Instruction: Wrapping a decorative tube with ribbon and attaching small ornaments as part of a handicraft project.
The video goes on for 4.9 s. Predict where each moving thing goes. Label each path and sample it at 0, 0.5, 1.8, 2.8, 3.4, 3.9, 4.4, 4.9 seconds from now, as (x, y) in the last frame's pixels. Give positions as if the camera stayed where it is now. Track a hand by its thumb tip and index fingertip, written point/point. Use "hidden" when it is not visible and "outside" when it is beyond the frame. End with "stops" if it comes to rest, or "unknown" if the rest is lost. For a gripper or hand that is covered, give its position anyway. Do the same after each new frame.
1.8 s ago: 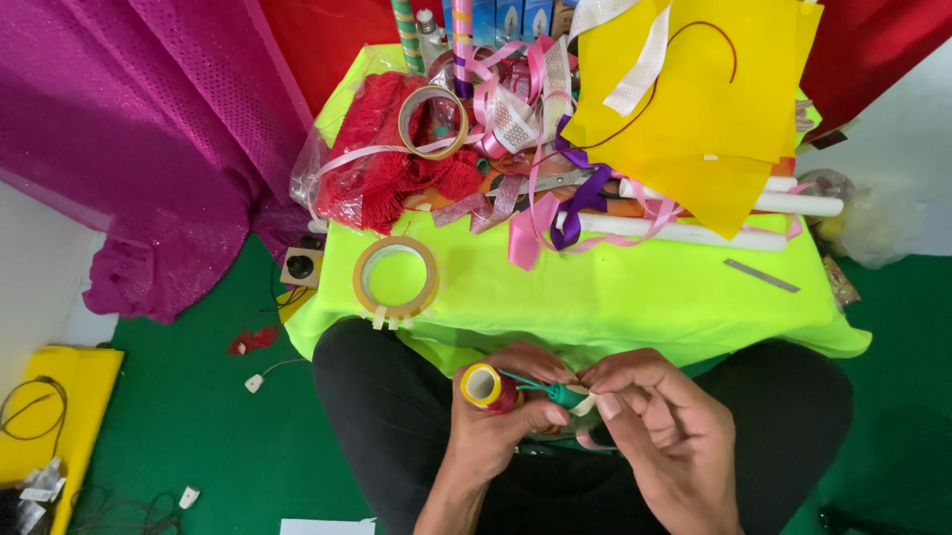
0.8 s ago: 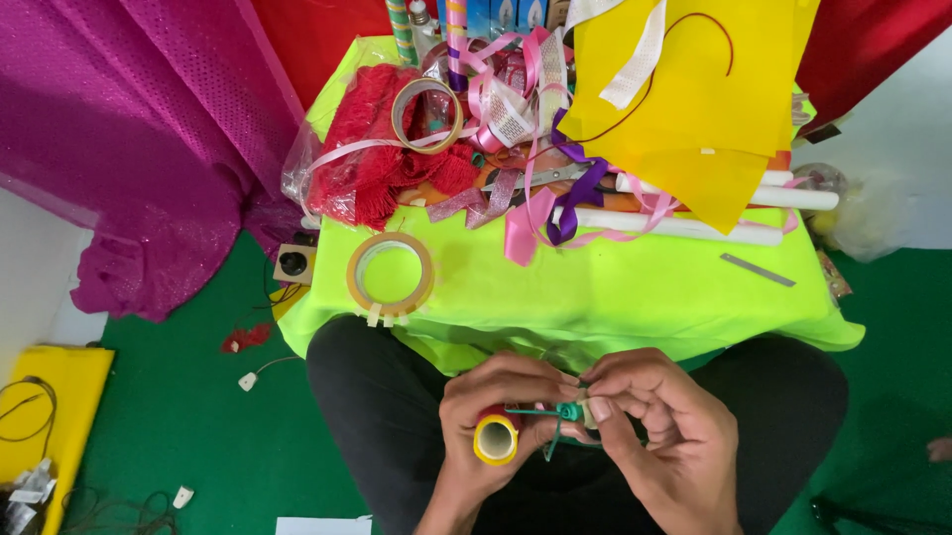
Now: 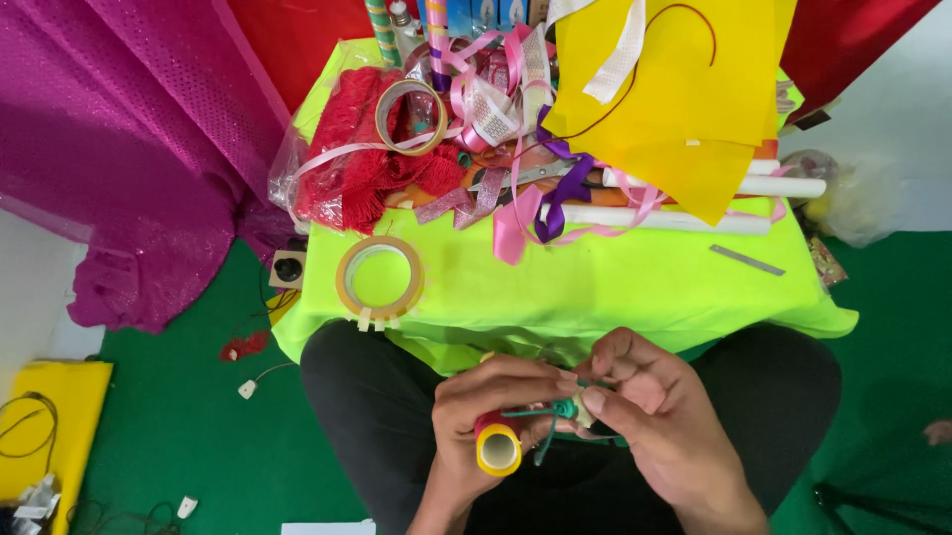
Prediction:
red and yellow striped tube: (497, 437) (506, 438) (508, 409) (531, 424) (524, 421) (522, 419) (510, 401) (484, 389)
green bulb socket with wires: (568, 409) (568, 398) (550, 377) (547, 343) (542, 340) (547, 339) (552, 336) (554, 354)
small strip of tape: (585, 412) (576, 398) (543, 370) hidden hidden hidden hidden hidden
left hand: (568, 423)/(565, 393) (577, 421)/(571, 384) (539, 385)/(531, 356) (534, 334)/(535, 333) (531, 328)/(533, 334) (533, 328)/(537, 325) (530, 337)/(538, 326) (545, 379)/(541, 340)
right hand: (590, 403)/(596, 376) (589, 407)/(606, 378) (571, 417)/(570, 372) (572, 352)/(548, 323) (572, 350)/(546, 322) (568, 347)/(556, 323) (561, 351)/(563, 322) (569, 375)/(566, 342)

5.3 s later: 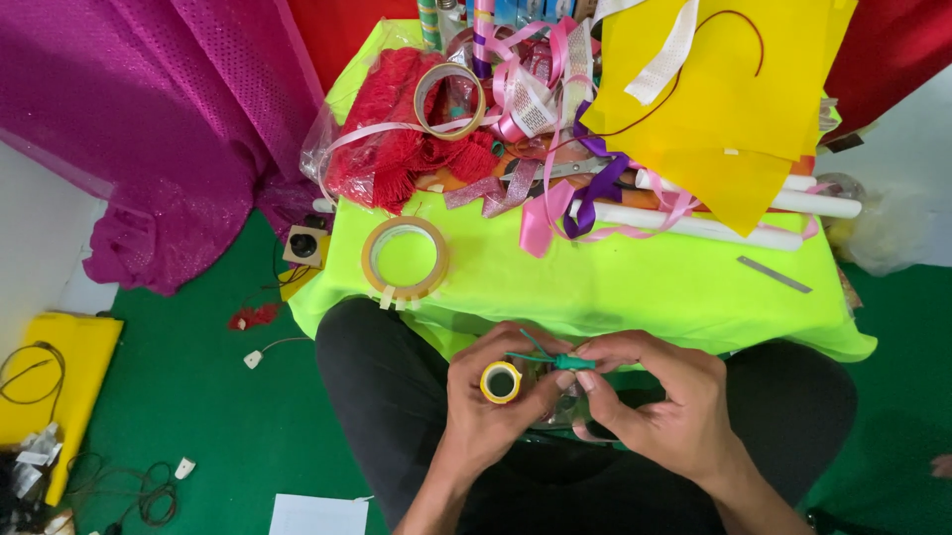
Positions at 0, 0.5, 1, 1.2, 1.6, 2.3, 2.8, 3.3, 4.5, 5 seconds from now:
red and yellow striped tube: (503, 385) (427, 388) (276, 407) (278, 401) (278, 402) (345, 410) (373, 422) (380, 424) (386, 424) (384, 414)
green bulb socket with wires: (573, 363) (499, 366) (311, 357) (320, 350) (321, 349) (411, 356) (432, 366) (429, 368) (435, 368) (442, 368)
small strip of tape: (387, 297) (387, 297) (387, 297) (384, 294) (378, 289) (464, 355) (461, 366) (467, 362) (473, 369) (479, 369)
left hand: (565, 385)/(556, 362) (493, 382)/(484, 353) (309, 375)/(281, 360) (316, 369)/(290, 350) (321, 367)/(297, 345) (410, 376)/(388, 368) (440, 389)/(420, 359) (439, 391)/(418, 364) (444, 391)/(429, 361) (449, 388)/(434, 363)
right hand: (586, 387)/(587, 355) (539, 342)/(533, 321) (387, 299)/(378, 283) (378, 301)/(371, 280) (375, 288)/(374, 281) (464, 361)/(449, 344) (469, 373)/(455, 357) (458, 375)/(448, 345) (467, 381)/(452, 361) (477, 377)/(463, 360)

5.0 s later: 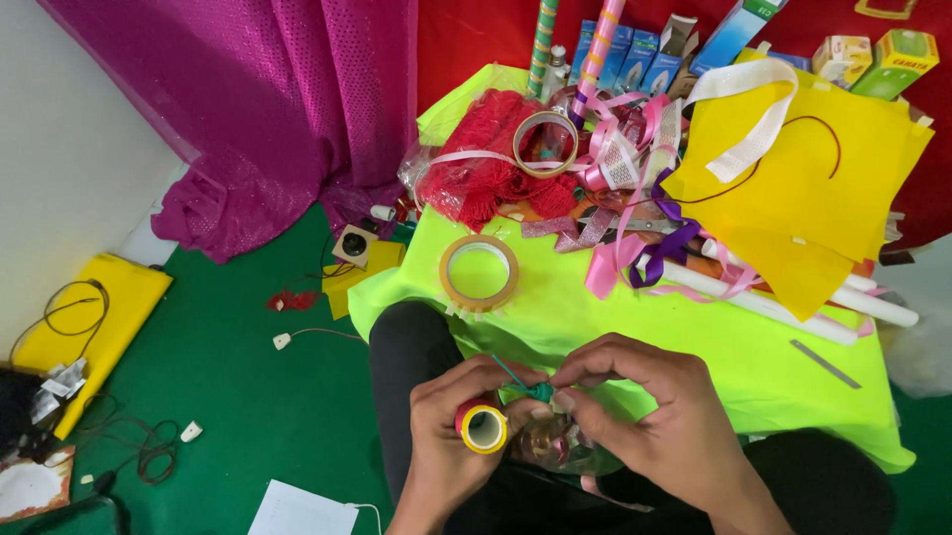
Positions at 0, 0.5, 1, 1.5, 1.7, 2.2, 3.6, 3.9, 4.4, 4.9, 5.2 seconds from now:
red and yellow striped tube: (479, 424) (487, 419) (500, 407) (508, 438) (512, 446) (508, 445) (554, 438) (550, 447) (561, 457) (548, 435) (549, 432)
green bulb socket with wires: (541, 392) (551, 391) (563, 387) (579, 400) (584, 407) (589, 429) (623, 398) (625, 396) (622, 389) (620, 392) (615, 393)
small strip of tape: (558, 403) (568, 403) (578, 399) (592, 419) (594, 422) hidden hidden hidden hidden hidden hidden
left hand: (543, 413)/(535, 386) (556, 414)/(541, 387) (567, 407)/(554, 384) (597, 452)/(561, 403) (604, 469)/(577, 395) (588, 455)/(576, 425) (617, 435)/(609, 388) (614, 426)/(605, 398) (607, 419)/(577, 385) (606, 422)/(579, 373) (604, 422)/(580, 374)
right hand: (574, 408)/(565, 390) (576, 408)/(571, 391) (584, 405)/(583, 388) (600, 423)/(604, 395) (603, 429)/(608, 401) (610, 444)/(612, 417) (643, 397)/(638, 387) (643, 405)/(643, 389) (633, 406)/(639, 390) (638, 401)/(635, 387) (631, 401)/(631, 389)

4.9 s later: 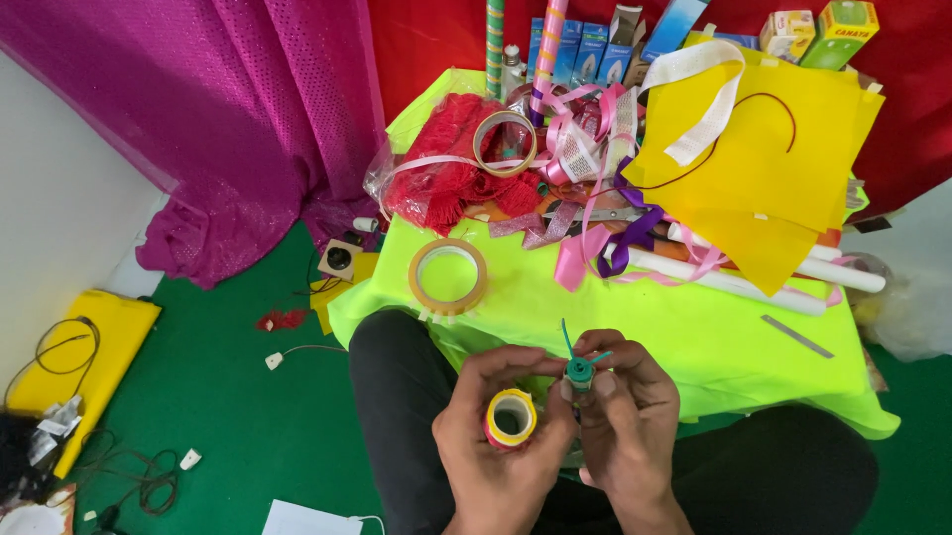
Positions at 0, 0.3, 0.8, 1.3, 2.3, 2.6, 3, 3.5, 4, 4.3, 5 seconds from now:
red and yellow striped tube: (509, 421) (509, 417) (508, 424) (516, 430) (539, 435) (526, 427) (503, 421) (511, 412) (528, 415) (527, 410) (522, 425)
green bulb socket with wires: (579, 373) (575, 374) (568, 374) (567, 373) (589, 362) (587, 363) (589, 382) (596, 387) (610, 384) (670, 381) (687, 442)
left hand: (565, 403)/(534, 358) (563, 403)/(535, 358) (558, 399)/(527, 365) (559, 399)/(533, 385) (580, 390)/(560, 369) (579, 391)/(548, 370) (568, 400)/(543, 381) (579, 404)/(564, 384) (589, 396)/(571, 387) (596, 413)/(579, 395) (585, 448)/(580, 406)
right hand: (600, 380)/(597, 367) (593, 381)/(593, 369) (583, 388)/(588, 374) (577, 390)/(584, 377) (596, 388)/(611, 374) (591, 390)/(608, 379) (607, 408)/(609, 395) (603, 415)/(624, 402) (621, 409)/(636, 395) (681, 417)/(709, 399) (729, 472)/(707, 439)

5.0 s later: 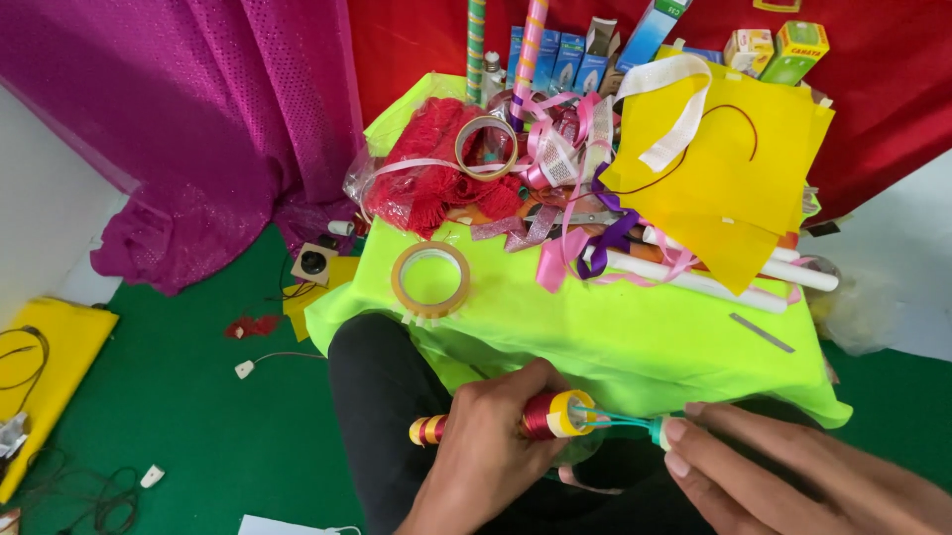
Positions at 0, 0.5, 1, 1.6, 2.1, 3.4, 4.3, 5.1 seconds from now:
red and yellow striped tube: (503, 422) (505, 423) (511, 425) (512, 429) (510, 430) (540, 426) (567, 416) (575, 376)
green bulb socket with wires: (659, 431) (645, 427) (616, 426) (618, 432) (621, 438) (605, 451) (599, 445) (579, 370)
left hand: (563, 442)/(559, 401) (571, 448)/(569, 413) (580, 455)/(575, 414) (579, 458)/(571, 419) (577, 457)/(573, 417) (598, 456)/(583, 426) (629, 440)/(591, 422) (588, 370)/(599, 401)
right hand: (697, 458)/(677, 426) (730, 474)/(662, 446) (698, 499)/(633, 441) (675, 490)/(628, 444) (639, 458)/(622, 426) (609, 502)/(613, 440) (605, 460)/(607, 435) (723, 263)/(729, 238)

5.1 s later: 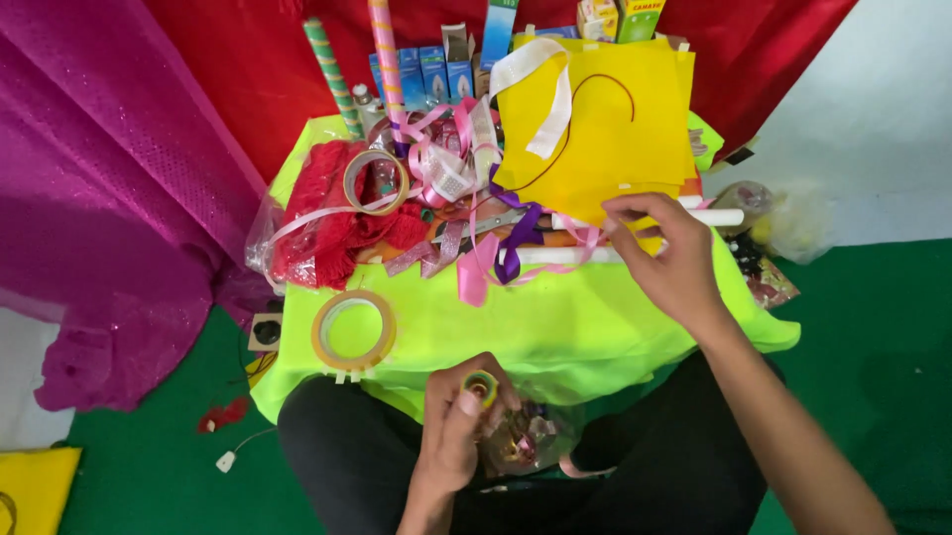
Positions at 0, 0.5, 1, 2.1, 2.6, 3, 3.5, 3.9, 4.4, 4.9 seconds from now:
red and yellow striped tube: (476, 395) (476, 353) (472, 348) (469, 352) (470, 350) stops
wide white ribbon: (559, 101) (559, 101) (550, 55) (566, 67) (579, 79) (557, 136) (589, 99) stops
left hand: (477, 391)/(514, 409) (482, 348)/(504, 379) (482, 340)/(491, 371) (474, 340)/(491, 375) (477, 341)/(491, 371) (477, 339)/(491, 368) (474, 337)/(489, 369) stops
right hand: (612, 235)/(610, 209) (524, 140)/(518, 138) (500, 116)/(499, 111) (500, 129)/(493, 113) (511, 99)/(503, 92) (525, 96)/(508, 64) (509, 91)/(518, 95) (516, 103)/(534, 86) (526, 109)/(518, 71) (469, 110)/(473, 120)

